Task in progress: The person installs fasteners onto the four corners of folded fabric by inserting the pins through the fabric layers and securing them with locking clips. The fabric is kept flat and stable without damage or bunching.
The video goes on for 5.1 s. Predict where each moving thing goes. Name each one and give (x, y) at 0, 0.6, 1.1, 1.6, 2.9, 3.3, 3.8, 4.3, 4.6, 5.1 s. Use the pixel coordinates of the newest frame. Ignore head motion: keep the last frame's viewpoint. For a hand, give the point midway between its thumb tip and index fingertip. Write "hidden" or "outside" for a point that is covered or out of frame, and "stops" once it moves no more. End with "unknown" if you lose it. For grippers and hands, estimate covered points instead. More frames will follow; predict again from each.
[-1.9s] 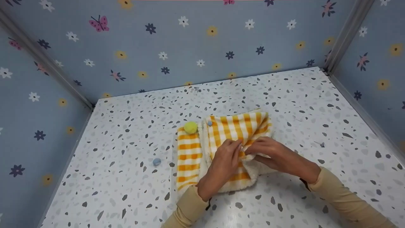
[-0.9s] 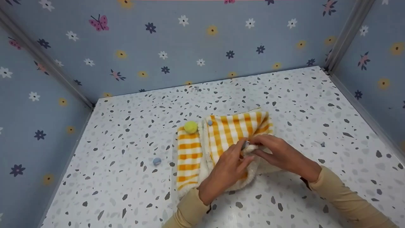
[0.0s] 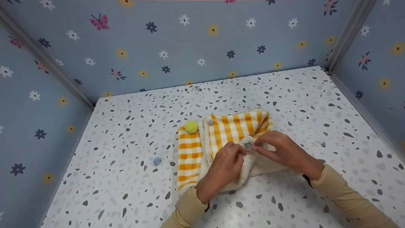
small blue flower-shaped pin fastener: (248, 146) (240, 134) (233, 122) (220, 126) stops
left hand: (238, 151) (235, 144) (224, 134) (219, 135) (220, 141) (229, 145) (259, 169) (262, 179) (260, 178) (253, 164)
right hand: (250, 146) (245, 137) (240, 126) (227, 123) (229, 127) (245, 128) (274, 129) (296, 134) (307, 134) (314, 143)

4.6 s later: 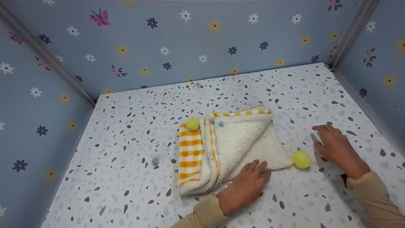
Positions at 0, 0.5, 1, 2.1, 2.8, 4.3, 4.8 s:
left hand: (261, 176) (255, 162) (255, 160) (255, 149) (256, 139) (247, 134) (247, 133)
right hand: (309, 132) (316, 141) (315, 143) (314, 142) (299, 142) (268, 140) (263, 144)

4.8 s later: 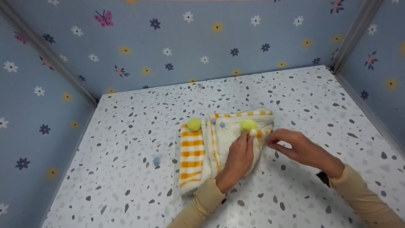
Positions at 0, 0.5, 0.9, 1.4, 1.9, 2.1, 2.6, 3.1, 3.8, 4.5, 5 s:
left hand: (248, 134) (251, 134) (251, 134) (253, 137) (252, 140) (254, 138) (257, 142) (245, 142) (211, 138) (178, 139) (158, 147)
right hand: (264, 145) (258, 143) (256, 138) (256, 142) (256, 140) (256, 139) (258, 141) (261, 142) (263, 143) stops

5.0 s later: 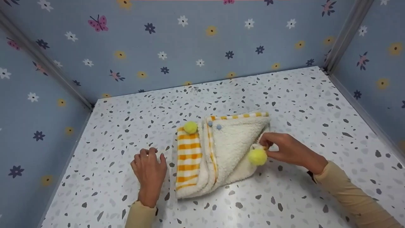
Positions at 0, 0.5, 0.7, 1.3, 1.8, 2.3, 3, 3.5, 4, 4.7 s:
round blue pin fastener: hidden hidden hidden hidden (170, 145) (195, 138) (219, 138) (235, 140) (246, 140) (251, 143)
left hand: (154, 151) (153, 157) (153, 159) (156, 152) (169, 139) (193, 133) (218, 133) (234, 134) (244, 136) (246, 137)

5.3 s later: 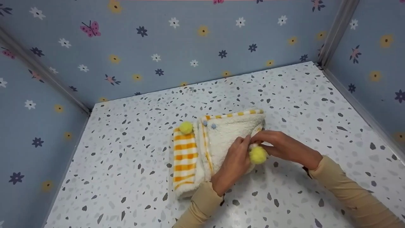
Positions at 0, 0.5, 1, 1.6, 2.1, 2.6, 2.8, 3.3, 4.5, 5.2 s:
small blue flower-shaped pin fastener: (213, 126) (213, 126) (213, 126) (213, 126) (213, 126) (213, 126) (213, 126) (213, 126) (227, 133) (254, 136)
round blue pin fastener: (249, 142) (253, 144) (266, 151) (270, 155) (273, 158) stops
left hand: (244, 137) (250, 138) (268, 144) (278, 153) (274, 166) (222, 138) (204, 125) (193, 113) (212, 122) (250, 142)
right hand: (250, 144) (255, 144) (268, 150) (274, 161) (277, 161) (258, 134) (250, 124) (222, 113) (225, 125) (256, 141)

